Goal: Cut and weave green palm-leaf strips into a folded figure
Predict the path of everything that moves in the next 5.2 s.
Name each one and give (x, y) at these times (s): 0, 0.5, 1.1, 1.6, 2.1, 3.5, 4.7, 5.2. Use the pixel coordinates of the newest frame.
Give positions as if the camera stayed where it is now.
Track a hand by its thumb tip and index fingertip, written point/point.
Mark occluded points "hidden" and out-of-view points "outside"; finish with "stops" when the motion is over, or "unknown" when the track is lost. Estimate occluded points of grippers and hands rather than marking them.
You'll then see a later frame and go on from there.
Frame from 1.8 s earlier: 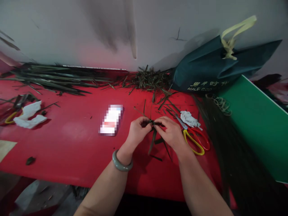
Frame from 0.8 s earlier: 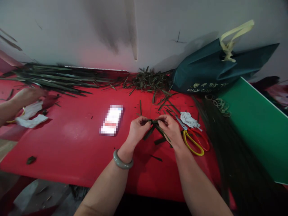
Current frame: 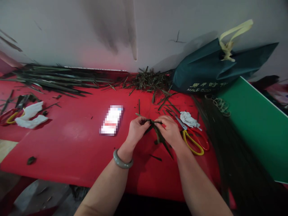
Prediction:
woven green palm-leaf figure: (152, 123) (151, 123) (151, 120) (157, 116) (150, 118) (154, 120) (156, 122) (154, 125)
left hand: (150, 122)/(149, 122) (148, 122)/(149, 121) (147, 120)/(147, 119) (144, 116)/(146, 116) (151, 120)/(154, 119) (154, 127)/(156, 125) (155, 123)/(156, 127) (154, 130)/(155, 132)
right hand: (157, 123)/(155, 122) (156, 128)/(155, 122) (169, 114)/(167, 111) (160, 118)/(159, 118) (153, 121)/(150, 120) (154, 123)/(149, 120) (156, 120)/(155, 121) (156, 121)/(154, 121)

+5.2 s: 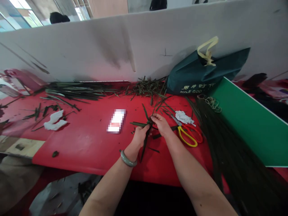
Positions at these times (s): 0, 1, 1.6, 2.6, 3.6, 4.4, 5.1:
woven green palm-leaf figure: (150, 121) (144, 142) (146, 146) (147, 147) (148, 147) (145, 144) (145, 145)
left hand: (150, 125)/(152, 127) (146, 146)/(148, 144) (147, 147)/(149, 146) (147, 151)/(150, 153) (148, 150)/(151, 148) (144, 148)/(148, 145) (143, 147)/(147, 145)
right hand: (151, 117)/(151, 118) (148, 142)/(146, 139) (149, 146)/(150, 144) (152, 150)/(150, 146) (151, 148)/(150, 145) (147, 145)/(147, 144) (147, 147)/(146, 146)

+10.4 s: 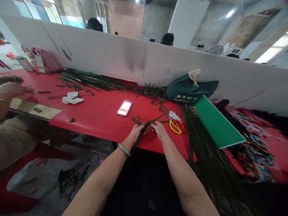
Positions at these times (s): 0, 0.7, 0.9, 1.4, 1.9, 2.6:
right hand: (150, 123)/(151, 125) (149, 125)/(150, 126) (150, 123)/(151, 126) (150, 123)/(149, 122) (151, 124)/(149, 120) (153, 124)/(149, 119)

